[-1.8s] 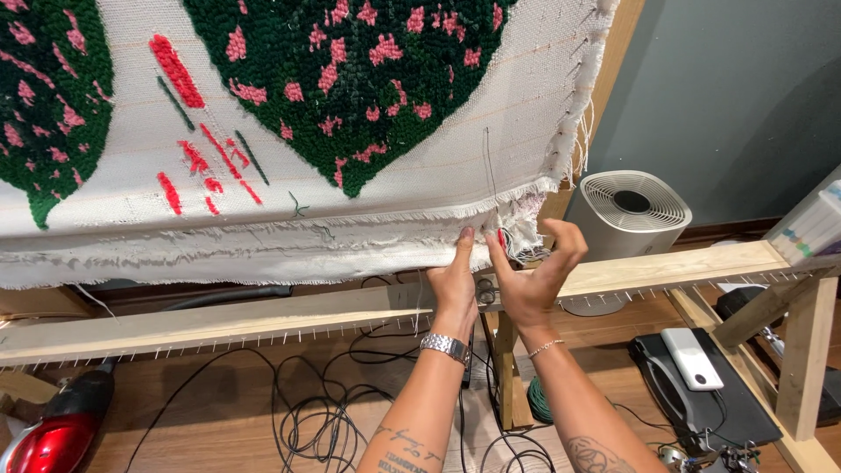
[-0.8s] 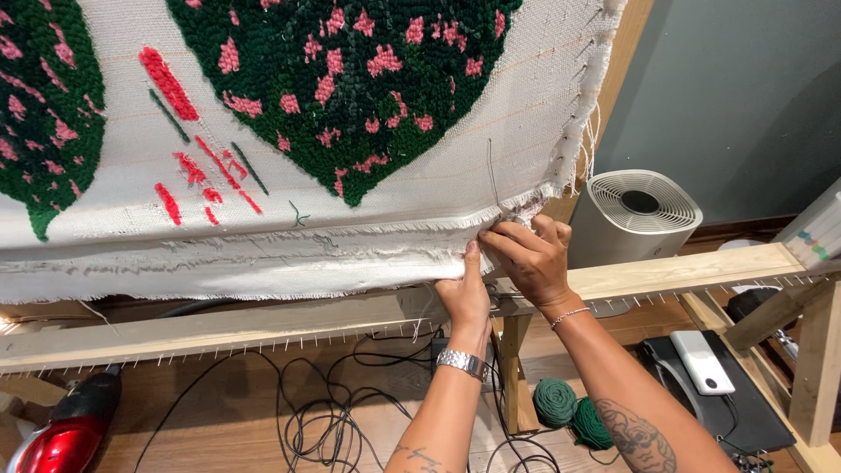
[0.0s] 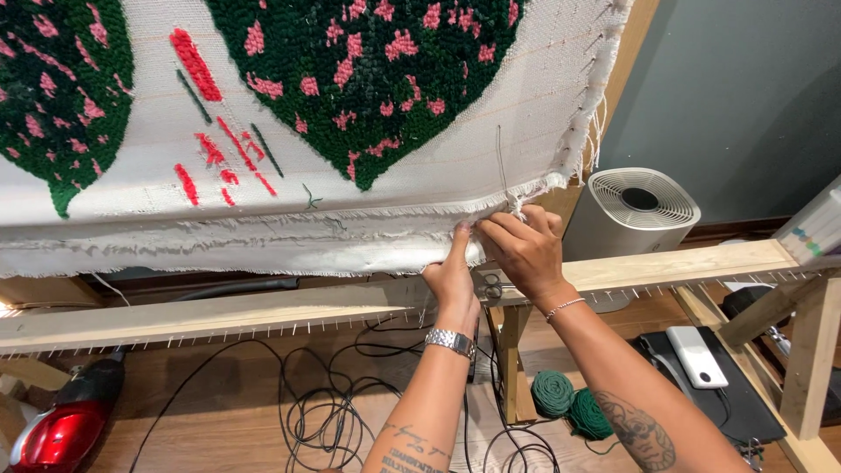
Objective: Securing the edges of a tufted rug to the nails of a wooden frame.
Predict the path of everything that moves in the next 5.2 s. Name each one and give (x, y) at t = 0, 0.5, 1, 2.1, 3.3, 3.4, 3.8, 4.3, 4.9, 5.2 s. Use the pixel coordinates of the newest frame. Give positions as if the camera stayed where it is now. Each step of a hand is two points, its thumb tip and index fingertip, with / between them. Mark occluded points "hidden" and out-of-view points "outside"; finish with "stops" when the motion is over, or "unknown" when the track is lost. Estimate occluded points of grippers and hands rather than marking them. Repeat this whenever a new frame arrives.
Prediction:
white rug cloth with tufted green and pink leaves: (255, 129) (248, 128) (254, 128) (257, 125) (266, 125) (265, 124) (260, 127) (268, 124) (276, 125) (277, 129)
left hand: (464, 226)/(465, 245) (462, 231)/(457, 229) (462, 231)/(461, 239) (452, 234)/(462, 270) (442, 229)/(430, 227) (442, 230)/(438, 232) (440, 239)/(433, 233) (441, 232)/(437, 232) (439, 228)/(426, 225) (437, 232)/(424, 229)
right hand: (483, 235)/(484, 223) (479, 229)/(479, 219) (478, 243)/(480, 227) (469, 234)/(463, 221) (460, 234)/(457, 223) (459, 234)/(456, 223) (458, 234)/(454, 223) (451, 234)/(454, 223) stops

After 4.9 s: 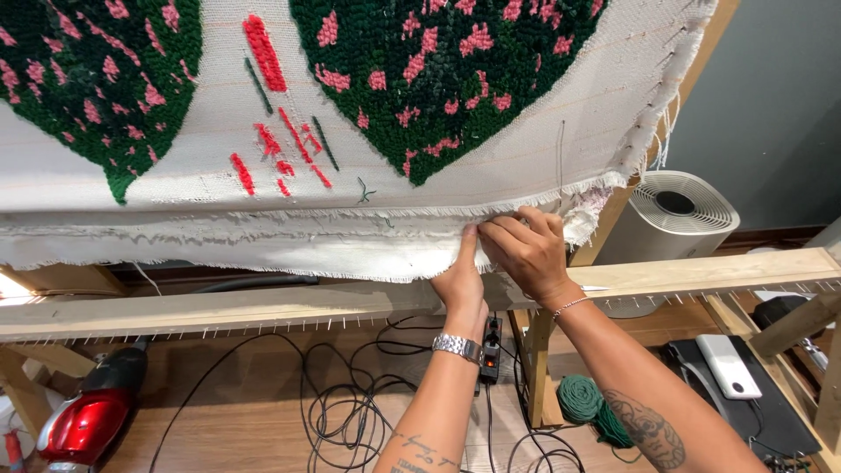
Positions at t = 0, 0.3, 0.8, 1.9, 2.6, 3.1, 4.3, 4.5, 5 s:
white rug cloth with tufted green and pink leaves: (314, 121) (314, 124) (317, 124) (317, 125) (326, 124) (325, 131) (331, 130) (330, 132) (338, 123)
left hand: (472, 227)/(457, 225) (470, 232)/(454, 228) (468, 234)/(463, 237) (460, 230)/(442, 223) (460, 234)/(461, 256) (454, 237)/(443, 235) (444, 244)/(449, 251) (441, 241)/(426, 234) (438, 234)/(430, 235)
right hand: (484, 237)/(484, 224) (485, 238)/(483, 225) (484, 235)/(482, 225) (479, 242)/(477, 227) (479, 237)/(477, 224) (476, 238)/(476, 226) (461, 237)/(460, 228) stops

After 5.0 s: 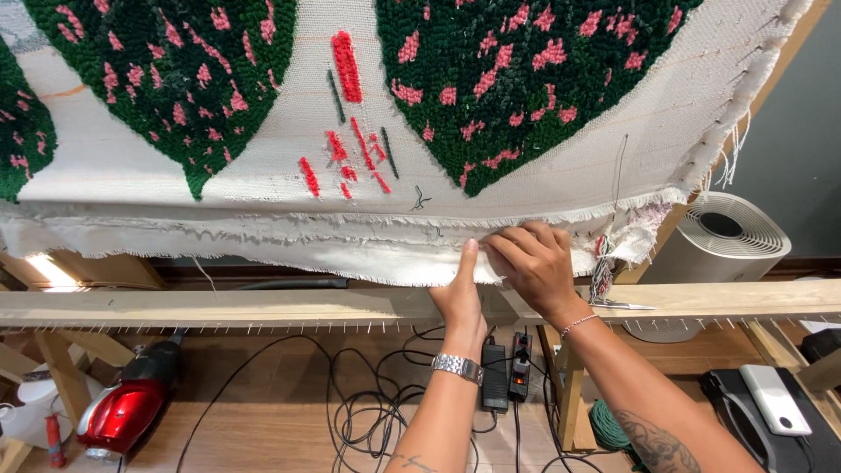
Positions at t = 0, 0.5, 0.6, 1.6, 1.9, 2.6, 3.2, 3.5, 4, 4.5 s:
white rug cloth with tufted green and pink leaves: (384, 131) (382, 133) (382, 131) (387, 130) (388, 133) (382, 138) (388, 137) (396, 141) (400, 138) (393, 130)
left hand: (474, 244)/(464, 245) (466, 242)/(461, 245) (467, 244)/(460, 247) (462, 241)/(461, 255) (458, 235)/(446, 239) (450, 248)/(446, 248) (449, 246)/(447, 254) (439, 243)/(438, 244) (441, 247)/(419, 236) (439, 247)/(442, 252)
right hand: (493, 249)/(493, 238) (491, 248)/(491, 239) (490, 247)/(491, 239) (478, 250)/(479, 237) (476, 249)/(477, 241) (473, 246)/(473, 235) (463, 253)/(464, 238) (459, 251)/(459, 241) stops

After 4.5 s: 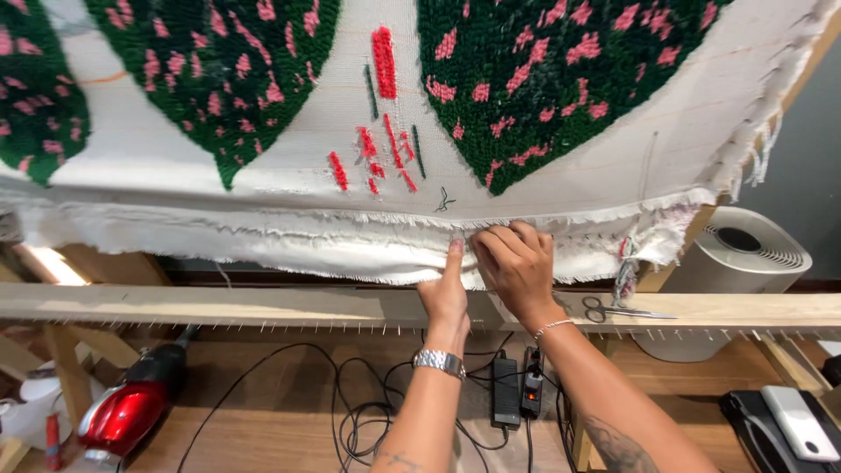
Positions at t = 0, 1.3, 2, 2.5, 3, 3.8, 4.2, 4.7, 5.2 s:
white rug cloth with tufted green and pink leaves: (415, 129) (434, 123) (433, 109) (435, 127) (448, 120) (445, 116) (448, 119) (445, 120) (450, 116)
left hand: (456, 243)/(458, 250) (441, 247)/(444, 270) (439, 231)/(436, 259) (445, 234)/(448, 258) (457, 235)/(453, 258) (456, 233)/(459, 239) (457, 240)/(457, 243) (455, 241)/(457, 249) (453, 237)/(449, 234)

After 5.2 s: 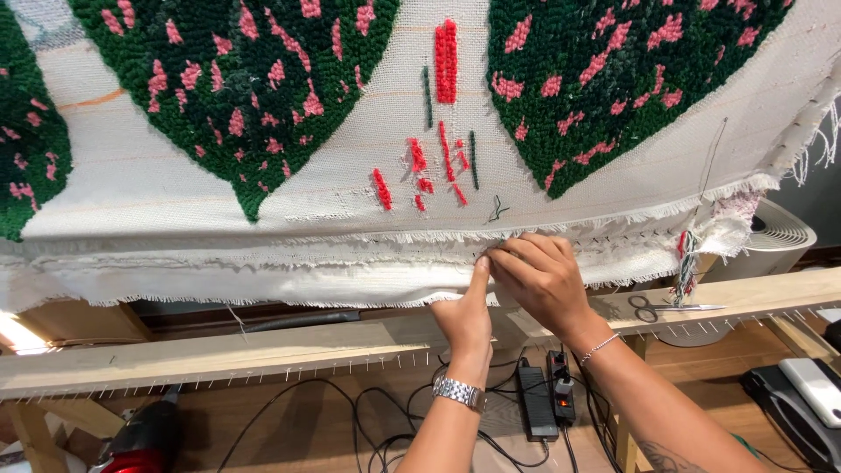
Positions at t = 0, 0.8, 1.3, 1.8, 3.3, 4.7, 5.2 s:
white rug cloth with tufted green and pink leaves: (472, 134) (478, 126) (472, 136) (486, 131) (488, 133) (491, 132) (499, 129)
left hand: (484, 261)/(477, 257) (479, 258)/(478, 268) (475, 261)/(466, 260) (468, 259)/(450, 255) (461, 262)/(464, 278) (443, 264)/(441, 267) (435, 265)/(433, 265)
right hand: (498, 267)/(497, 250) (498, 259)/(500, 251) (500, 263)/(498, 251) (485, 267)/(489, 251) (484, 267)/(483, 256) (465, 264)/(464, 254) (451, 272)/(452, 257)

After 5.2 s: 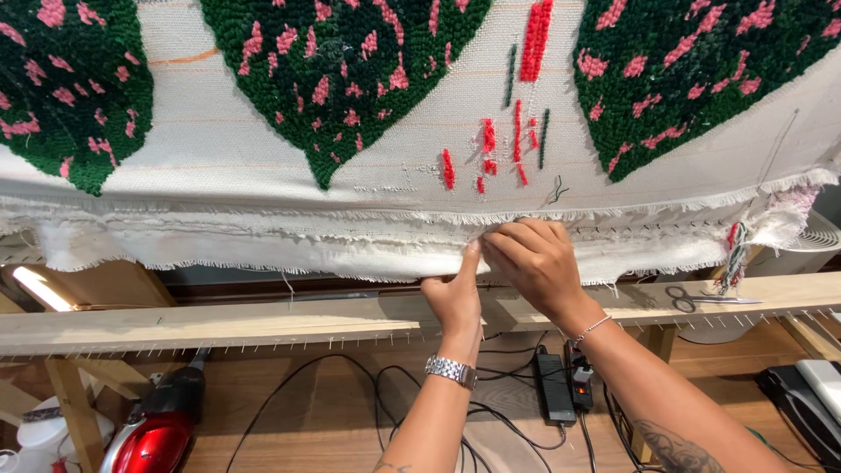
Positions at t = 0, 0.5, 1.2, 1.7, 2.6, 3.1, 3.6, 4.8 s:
left hand: (473, 244)/(468, 245) (468, 238)/(460, 239) (463, 242)/(458, 245) (447, 237)/(447, 241) (446, 242)/(445, 246) (438, 235)/(439, 239) (434, 246)/(439, 259) (416, 246)/(421, 248)
right hand: (490, 251)/(492, 236) (490, 249)/(492, 237) (486, 249)/(489, 238) (470, 251)/(469, 237) (464, 249)/(465, 236) (459, 249)/(460, 237) (459, 246)/(460, 237) (437, 248)/(437, 238)

